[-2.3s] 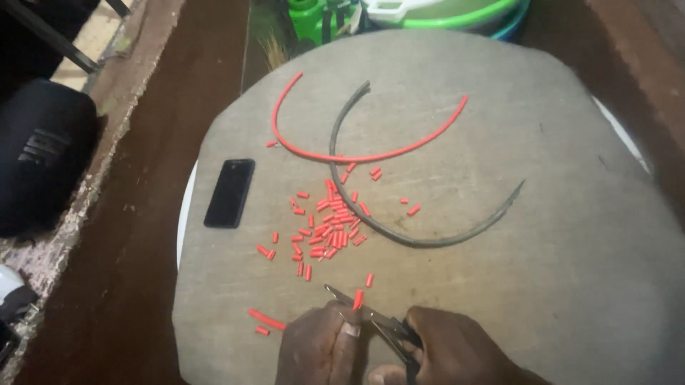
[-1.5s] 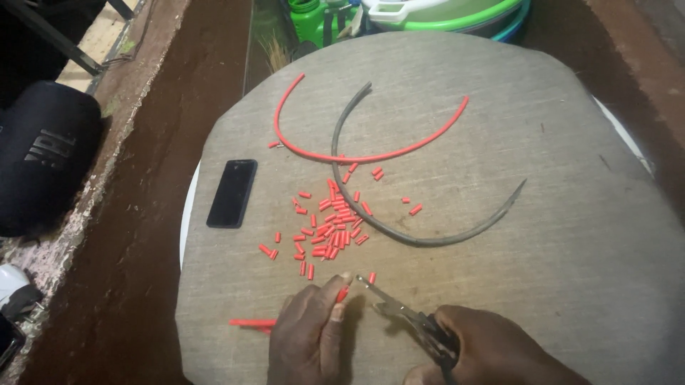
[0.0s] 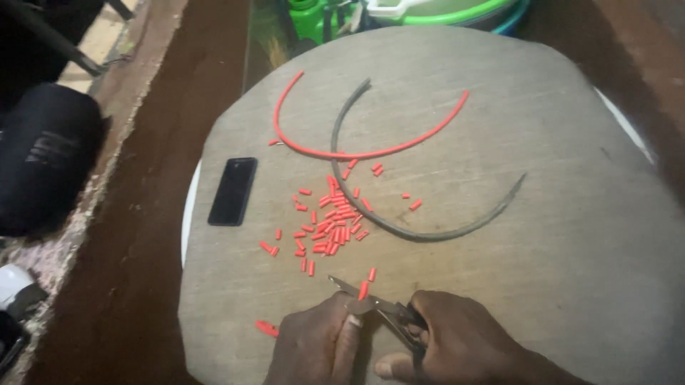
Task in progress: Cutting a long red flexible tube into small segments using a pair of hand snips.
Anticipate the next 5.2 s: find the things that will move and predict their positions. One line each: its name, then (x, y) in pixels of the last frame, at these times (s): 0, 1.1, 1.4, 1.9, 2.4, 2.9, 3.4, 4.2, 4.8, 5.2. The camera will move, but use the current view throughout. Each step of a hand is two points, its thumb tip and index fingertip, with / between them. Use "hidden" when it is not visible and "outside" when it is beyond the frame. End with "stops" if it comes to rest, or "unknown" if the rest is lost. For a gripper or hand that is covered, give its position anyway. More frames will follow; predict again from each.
metal snips with black handles: (385, 310) (386, 306) (386, 308) (382, 310) (382, 316) (398, 316) (383, 313) (376, 311) (393, 313) (385, 307)
short red flexible tube: (363, 293) (357, 297) (358, 293) (359, 296) (345, 305) (334, 291) (356, 299) (350, 295) (334, 302) (345, 299)
left hand: (358, 313)/(372, 318) (351, 310)/(367, 299) (349, 306)/(367, 302) (349, 312)/(365, 316) (345, 313)/(359, 325) (324, 306)/(337, 284) (348, 312)/(363, 297) (340, 312)/(360, 314) (327, 317)/(343, 307) (337, 312)/(351, 302)
right hand: (382, 367)/(420, 336) (390, 373)/(417, 338) (383, 375)/(419, 335) (394, 370)/(418, 341) (377, 368)/(415, 350) (399, 376)/(437, 355) (393, 384)/(416, 349) (373, 367)/(415, 346) (390, 375)/(430, 353) (384, 375)/(416, 333)

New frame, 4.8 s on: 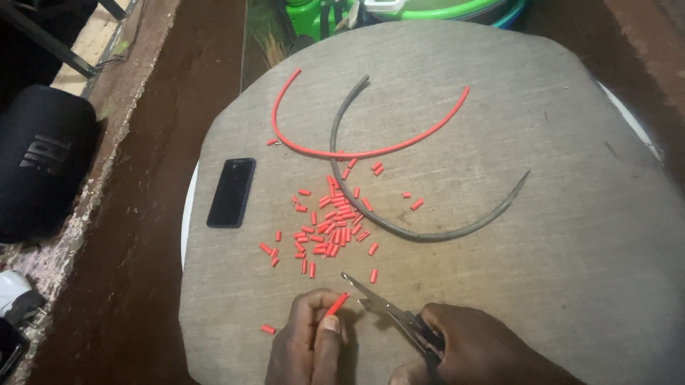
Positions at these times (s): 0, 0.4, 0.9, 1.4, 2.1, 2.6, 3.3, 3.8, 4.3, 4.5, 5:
metal snips with black handles: (396, 314) (388, 309) (379, 310) (377, 317) (388, 315) (394, 310) (380, 308) (382, 310) (383, 315) (390, 321) (398, 316)
short red flexible tube: (336, 305) (347, 302) (352, 303) (351, 304) (348, 304) (336, 292) (354, 297) (358, 300) (359, 300) (354, 308) (337, 294)
left hand: (329, 319)/(345, 309) (340, 315)/(353, 304) (345, 312)/(362, 315) (341, 318)/(361, 324) (349, 312)/(364, 316) (330, 308)/(342, 279) (347, 313)/(366, 307) (352, 310)/(374, 313) (351, 317)/(376, 324) (356, 327)/(384, 321) (329, 303)/(349, 297)
right hand: (394, 378)/(434, 355) (388, 379)/(420, 335) (388, 379)/(406, 334) (379, 370)/(418, 348) (381, 371)/(424, 354) (395, 378)/(429, 348) (379, 371)/(418, 340) (390, 369)/(420, 339) (389, 363)/(425, 346) (396, 367)/(436, 352) outside/(434, 339)

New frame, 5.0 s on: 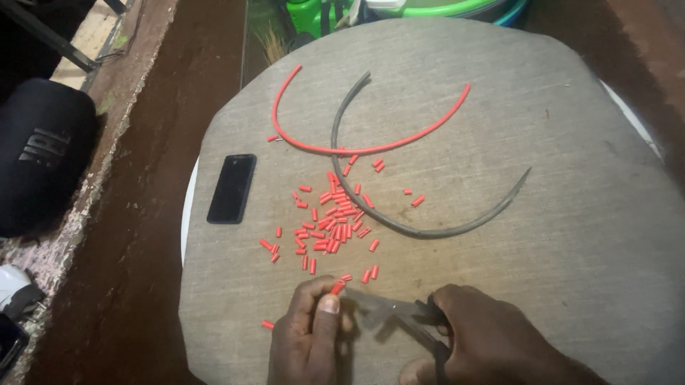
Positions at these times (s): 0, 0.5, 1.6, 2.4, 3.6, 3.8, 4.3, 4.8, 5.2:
metal snips with black handles: (398, 310) (390, 300) (414, 324) (419, 319) (379, 263) (356, 204) (360, 195) stops
short red flexible tube: (337, 289) (361, 297) (384, 307) (381, 309) (345, 236) (327, 175) (338, 184) stops
left hand: (330, 297)/(349, 292) (354, 307)/(374, 311) (375, 325)/(370, 343) (377, 315)/(370, 337) (332, 246)/(349, 268) (314, 188)/(336, 199) (330, 191)/(351, 199) (333, 191)/(352, 203) (332, 192)/(344, 208)
right hand: (404, 380)/(434, 333) (389, 376)/(424, 321) (405, 376)/(443, 361) (416, 376)/(449, 358) (361, 311)/(381, 303) (342, 240)/(366, 246) (336, 259)/(374, 229) (349, 255)/(383, 220) (343, 256)/(381, 224)

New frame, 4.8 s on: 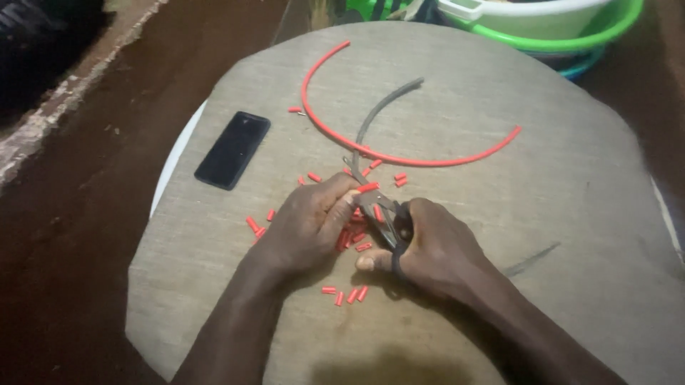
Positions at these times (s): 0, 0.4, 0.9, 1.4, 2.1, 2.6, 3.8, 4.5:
metal snips with black handles: (383, 207) (380, 206) (387, 214) (383, 211) (384, 219) (388, 221) (404, 216) (398, 211)
short red flexible tube: (366, 188) (364, 185) (370, 194) (366, 186) (365, 198) (372, 207) (385, 206) (373, 195)
left hand: (354, 194)/(369, 213) (352, 194)/(358, 215) (366, 200)/(374, 227) (355, 195)/(356, 215) (355, 200)/(347, 231) (362, 214)/(365, 240) (379, 213)/(398, 223) (363, 202)/(378, 224)
right hand: (345, 268)/(391, 240) (340, 267)/(388, 243) (341, 271)/(392, 255) (344, 257)/(390, 253) (348, 274)/(397, 260) (361, 288)/(407, 265) (366, 282)/(413, 242) (368, 265)/(413, 249)

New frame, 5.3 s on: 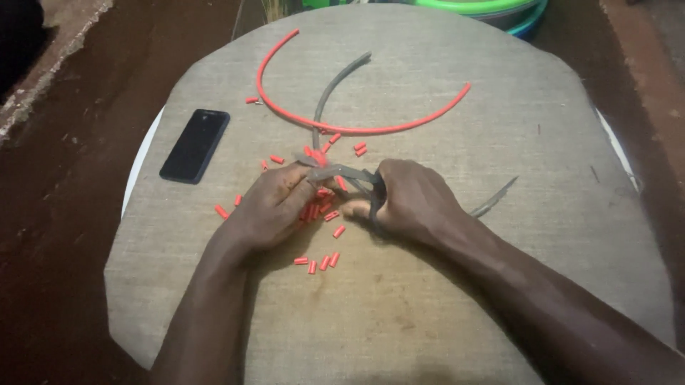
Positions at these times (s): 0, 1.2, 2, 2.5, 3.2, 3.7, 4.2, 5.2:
metal snips with black handles: (351, 175) (360, 169) (353, 169) (348, 172) (365, 157) (362, 164) (363, 167) (350, 169)
short red flexible tube: (319, 161) (337, 160) (330, 157) (323, 158) (308, 163) (331, 158) (337, 160) (327, 155)
left hand: (319, 170)/(327, 193) (338, 172)/(362, 183) (331, 173)/(340, 201) (318, 174)/(333, 200) (301, 176)/(324, 153) (325, 163)/(343, 169) (329, 172)/(348, 185) (330, 168)/(344, 194)
right hand: (348, 212)/(378, 206) (334, 229)/(377, 204) (322, 236)/(375, 215) (328, 215)/(375, 204) (342, 234)/(378, 203) (343, 228)/(384, 199) (334, 238)/(384, 201) (333, 223)/(378, 204)

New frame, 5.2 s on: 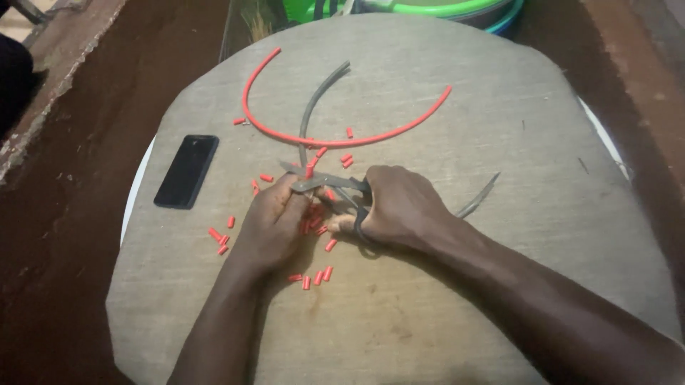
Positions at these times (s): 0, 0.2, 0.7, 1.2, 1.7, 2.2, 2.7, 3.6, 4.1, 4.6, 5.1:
metal snips with black handles: (336, 184) (335, 184) (338, 187) (347, 175) (345, 181) (343, 184) (338, 187) (334, 191) (335, 193) (335, 193) (363, 163)
short red flexible tube: (309, 173) (308, 174) (306, 206) (302, 173) (320, 176) (315, 173) (311, 177) (307, 179) (311, 183) (309, 183) (306, 197)
left hand: (313, 186)/(329, 210) (310, 187)/(326, 214) (296, 182)/(312, 203) (301, 182)/(320, 182) (316, 184)/(333, 192) (313, 182)/(326, 194) (312, 189)/(329, 202) (300, 192)/(318, 218) (307, 191)/(324, 221) (307, 197)/(312, 224) (297, 213)/(321, 182)
right hand: (322, 239)/(367, 216) (325, 230)/(367, 214) (335, 250)/(365, 218) (338, 240)/(372, 213) (323, 253)/(369, 217) (314, 254)/(367, 223) (315, 255)/(360, 227) (323, 232)/(364, 224) (328, 247)/(369, 223) (332, 236)/(370, 219) (359, 218)/(388, 190)

